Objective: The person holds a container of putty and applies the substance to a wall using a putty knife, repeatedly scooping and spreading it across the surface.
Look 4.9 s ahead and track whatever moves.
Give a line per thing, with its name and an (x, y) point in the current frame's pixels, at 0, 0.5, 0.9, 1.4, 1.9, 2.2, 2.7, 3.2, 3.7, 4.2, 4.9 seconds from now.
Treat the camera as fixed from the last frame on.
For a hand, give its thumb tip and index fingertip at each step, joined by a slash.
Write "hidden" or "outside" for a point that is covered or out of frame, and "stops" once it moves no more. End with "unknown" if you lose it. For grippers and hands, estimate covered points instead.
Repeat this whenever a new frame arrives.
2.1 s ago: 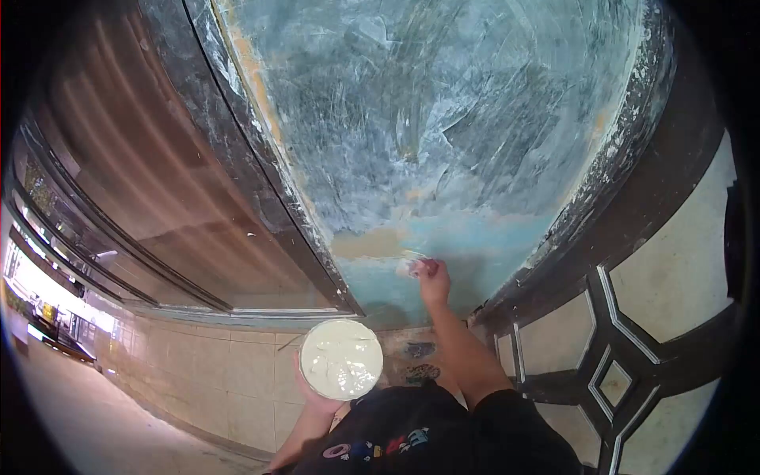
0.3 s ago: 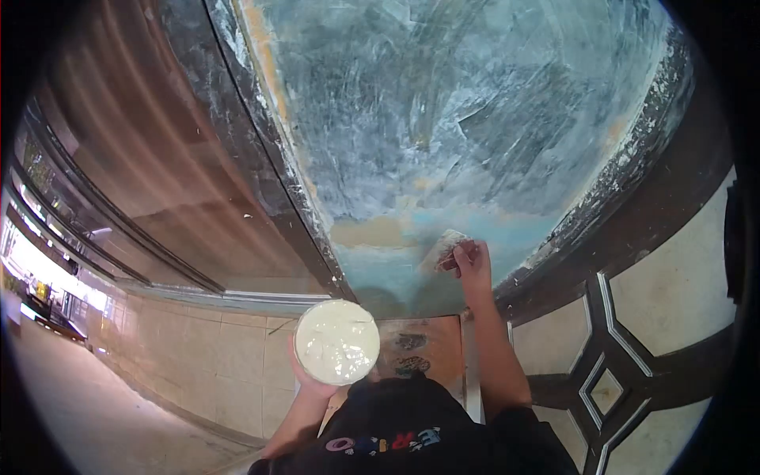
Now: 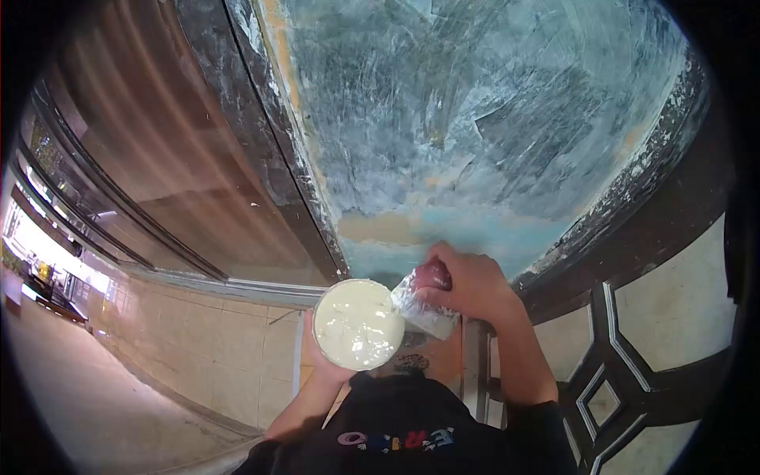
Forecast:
round tub of cream putty: (358, 332) (389, 323) (394, 324) (402, 326) (356, 329) (329, 329) (316, 319) (323, 321) (332, 325) (346, 333) (374, 338)
putty knife with red handle: (425, 299) (444, 300) (462, 297) (466, 286) (436, 276) (439, 248) (450, 254) (452, 256) (446, 264) (446, 265) (404, 259)
right hand: (422, 294)/(437, 260) (444, 291)/(454, 262) (462, 290)/(469, 261) (470, 286)/(479, 264) (439, 273)/(446, 276) (440, 250)/(452, 255) (449, 251)/(457, 254) (454, 253)/(460, 256) (450, 259)/(449, 263) (451, 262)/(451, 266) (413, 262)/(418, 262)

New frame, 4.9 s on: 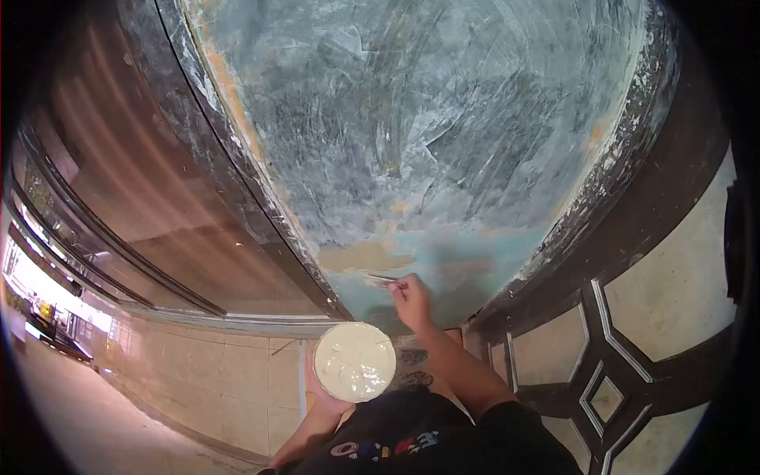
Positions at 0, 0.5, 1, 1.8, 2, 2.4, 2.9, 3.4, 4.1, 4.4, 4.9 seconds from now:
round tub of cream putty: (355, 362) (337, 356) (322, 332) (318, 326) (320, 327) (322, 323) (325, 334) (321, 336) (328, 333) (325, 333) (332, 334)
putty knife with red handle: (386, 283) (430, 295) (430, 279) (328, 298) (329, 307) (338, 281) (393, 308) (408, 280) (407, 268) (402, 273) (403, 276)
left hand: (352, 388)/(333, 335) (316, 368)/(312, 334) (277, 343)/(312, 306) (272, 316)/(310, 297) (275, 316)/(312, 298) (278, 315)/(311, 295) (282, 323)/(318, 306) (283, 328)/(310, 311) (332, 363)/(299, 313) (304, 343)/(313, 309) (334, 361)/(310, 311)
right hand: (395, 285)/(401, 285) (442, 294)/(444, 296) (446, 270)/(452, 266) (320, 284)/(330, 262) (320, 288)/(328, 266) (344, 270)/(350, 256) (392, 309)/(400, 300) (411, 277)/(422, 281) (409, 268)/(421, 271) (402, 276)/(415, 277) (401, 279)/(416, 278)

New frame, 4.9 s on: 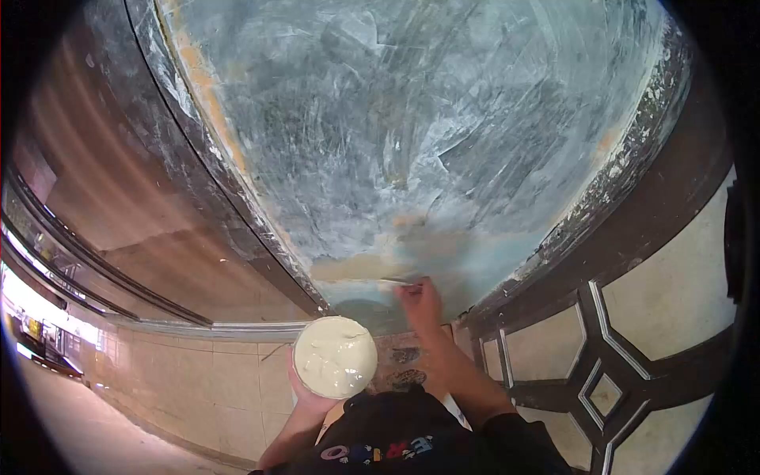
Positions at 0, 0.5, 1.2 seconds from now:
round tub of cream putty: (335, 357) (335, 357) (326, 370)
putty knife with red handle: (400, 285) (400, 286) (340, 284)
left hand: (341, 387)/(308, 333) (358, 386)/(310, 333) (329, 397)/(292, 359)
right hand: (399, 288)/(413, 286) (400, 291)/(410, 291) (355, 290)/(356, 287)

